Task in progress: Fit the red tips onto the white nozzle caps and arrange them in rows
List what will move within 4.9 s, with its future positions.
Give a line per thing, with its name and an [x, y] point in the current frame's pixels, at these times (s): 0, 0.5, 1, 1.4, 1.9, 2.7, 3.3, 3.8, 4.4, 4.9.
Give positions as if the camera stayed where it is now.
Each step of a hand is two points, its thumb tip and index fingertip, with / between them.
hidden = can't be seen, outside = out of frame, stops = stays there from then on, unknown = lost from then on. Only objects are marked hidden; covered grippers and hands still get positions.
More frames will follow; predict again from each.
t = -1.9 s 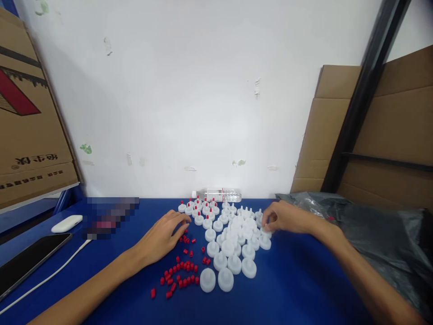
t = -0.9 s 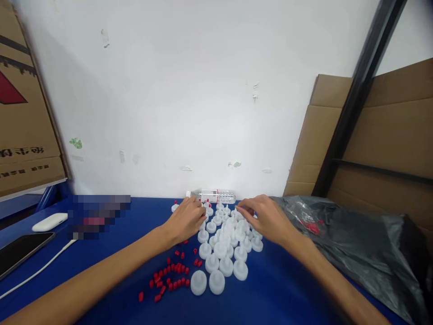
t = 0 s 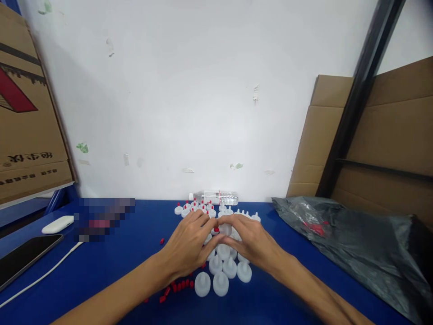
white nozzle cap: [224, 230] [249, 227] [267, 225] stops
white nozzle cap: [195, 222] [195, 222] [195, 222] [195, 219] [220, 232] [266, 211] [266, 219] stops
white nozzle cap: hidden hidden hidden hidden hidden [193, 216] [187, 221] [222, 237] [219, 228] [221, 241]
small red tip: hidden hidden hidden hidden hidden hidden [187, 214] [197, 217] [215, 224] hidden
left hand: [220, 233]/[216, 235] [191, 207]/[186, 219] [190, 219]/[190, 219] [196, 217]/[197, 220] [215, 228]/[208, 230] [185, 220]/[195, 215] [188, 215]/[188, 216] [220, 233]/[212, 238] [217, 219]/[209, 239] [215, 237]/[208, 248]
right hand: [219, 241]/[216, 225] [260, 202]/[262, 202] [262, 209]/[268, 214] [250, 202]/[251, 206] [217, 239]/[212, 227] [264, 209]/[264, 209] [261, 200]/[263, 206] [214, 246]/[215, 234] [217, 232]/[217, 225] [215, 245]/[221, 239]

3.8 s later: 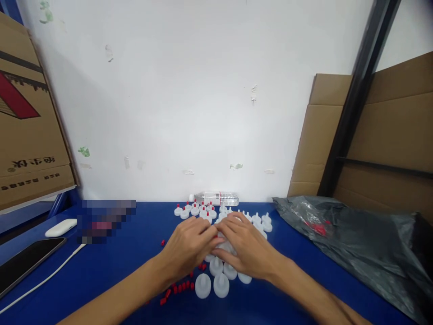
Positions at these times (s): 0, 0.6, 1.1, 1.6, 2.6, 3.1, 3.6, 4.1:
white nozzle cap: [222, 238] [219, 229] [221, 242] [223, 226] [256, 204] [278, 230] [273, 235] [273, 235]
small red tip: [197, 219] [214, 225] hidden hidden hidden hidden hidden hidden
left hand: [219, 234]/[212, 239] [216, 220]/[209, 240] [215, 238]/[208, 250] [218, 222]/[210, 244] [194, 220]/[191, 225] [192, 225]/[200, 214] [180, 214]/[188, 205] [191, 212]/[189, 214]
right hand: [214, 247]/[215, 235] [217, 233]/[217, 226] [214, 246]/[221, 240] [222, 228]/[221, 225] [252, 204]/[253, 202] [273, 230]/[274, 229] [265, 214]/[270, 218] [244, 210]/[240, 200]

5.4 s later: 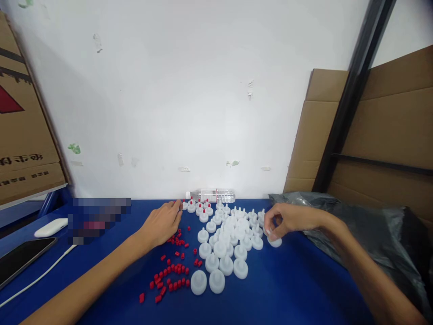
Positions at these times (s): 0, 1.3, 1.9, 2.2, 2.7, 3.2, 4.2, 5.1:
white nozzle cap: hidden [209, 219] [220, 220] [254, 191] [262, 220] [263, 220] hidden hidden
white nozzle cap: [184, 206] [184, 206] [184, 206] hidden hidden hidden [182, 211] [243, 205]
left hand: [180, 211]/[181, 210] [206, 225]/[199, 227] [199, 219]/[191, 237] [191, 214]/[184, 225] [192, 219]/[192, 221] [187, 216]/[193, 208] [182, 208]/[183, 210] [193, 210]/[185, 227]
right hand: [271, 241]/[270, 237] [225, 233]/[220, 204] [223, 228]/[221, 215] [251, 193]/[250, 190] [258, 212]/[261, 214] [252, 205]/[259, 212] [235, 212]/[233, 214] [240, 206]/[238, 206]

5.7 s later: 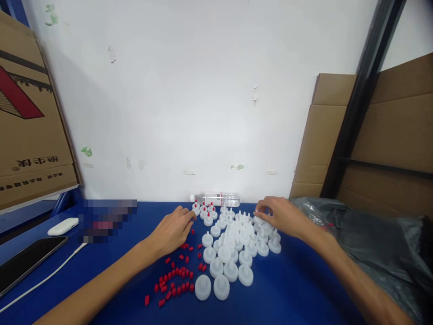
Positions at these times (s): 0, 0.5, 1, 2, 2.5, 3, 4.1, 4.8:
white nozzle cap: [196, 210] [196, 210] [196, 211] [255, 200] [265, 220] [265, 233] hidden hidden
white nozzle cap: [208, 220] [208, 220] [208, 220] [208, 220] [208, 220] [208, 220] [214, 213] [229, 224]
small red tip: [208, 214] [208, 214] [208, 214] [208, 214] [208, 214] [208, 214] [210, 206] [189, 259]
left hand: [191, 220]/[195, 222] [194, 221]/[198, 223] [195, 205]/[196, 205] [194, 196]/[188, 208] [197, 223]/[200, 226] [196, 228]/[199, 230] [214, 211]/[213, 213] [225, 211]/[218, 226]
right hand: [256, 212]/[259, 215] [253, 215]/[254, 217] [252, 208]/[252, 213] [254, 203]/[248, 196] [259, 219]/[260, 218] [265, 232]/[264, 232] [242, 214]/[238, 210] [232, 224]/[230, 220]

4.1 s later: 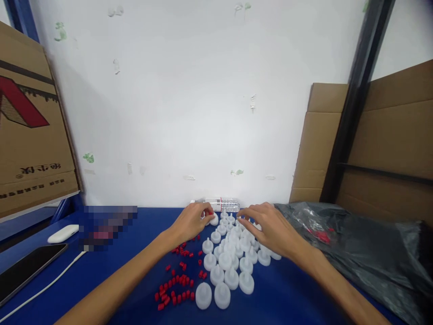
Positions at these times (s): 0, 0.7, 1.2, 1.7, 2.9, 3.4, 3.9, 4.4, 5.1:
white nozzle cap: [214, 219] [229, 230] [246, 216] [246, 216] [262, 230] hidden hidden hidden hidden
white nozzle cap: [205, 221] [205, 221] [205, 221] [205, 221] [205, 221] [205, 221] [219, 213] [240, 218] [250, 224]
small red tip: [210, 212] [189, 267] outside hidden [190, 254] hidden hidden hidden hidden
small red tip: hidden hidden hidden [205, 215] [205, 215] [205, 215] [218, 203] hidden hidden
left hand: [214, 217]/[213, 219] [225, 218]/[219, 233] outside unknown
right hand: [241, 220]/[238, 217] [231, 230]/[229, 226] [243, 216]/[243, 212] [243, 215]/[243, 212] [260, 228]/[259, 233] [251, 216]/[255, 224] [242, 220]/[239, 204] [241, 224]/[235, 212] [247, 227]/[243, 227]

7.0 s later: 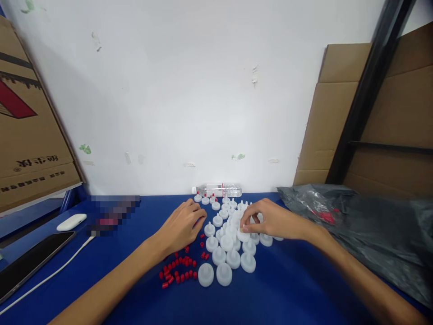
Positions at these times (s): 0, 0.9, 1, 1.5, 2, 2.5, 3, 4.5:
white nozzle cap: [216, 206] [216, 206] [217, 204] [237, 202] [241, 208] [240, 222] [242, 247] hidden
white nozzle cap: [198, 198] hidden hidden hidden hidden hidden hidden [240, 205]
left hand: [205, 218]/[206, 221] [212, 205]/[212, 201] [217, 203]/[216, 199] [233, 189]/[227, 199] [210, 187]/[202, 205] [201, 202]/[200, 205] [199, 207]/[203, 208] [242, 200]/[236, 203]
right hand: [243, 231]/[242, 233] [242, 207]/[247, 217] [242, 206]/[247, 215] [234, 215]/[233, 195] [241, 211]/[234, 203] [236, 228]/[235, 223] [241, 245]/[241, 245] [235, 209]/[236, 204]

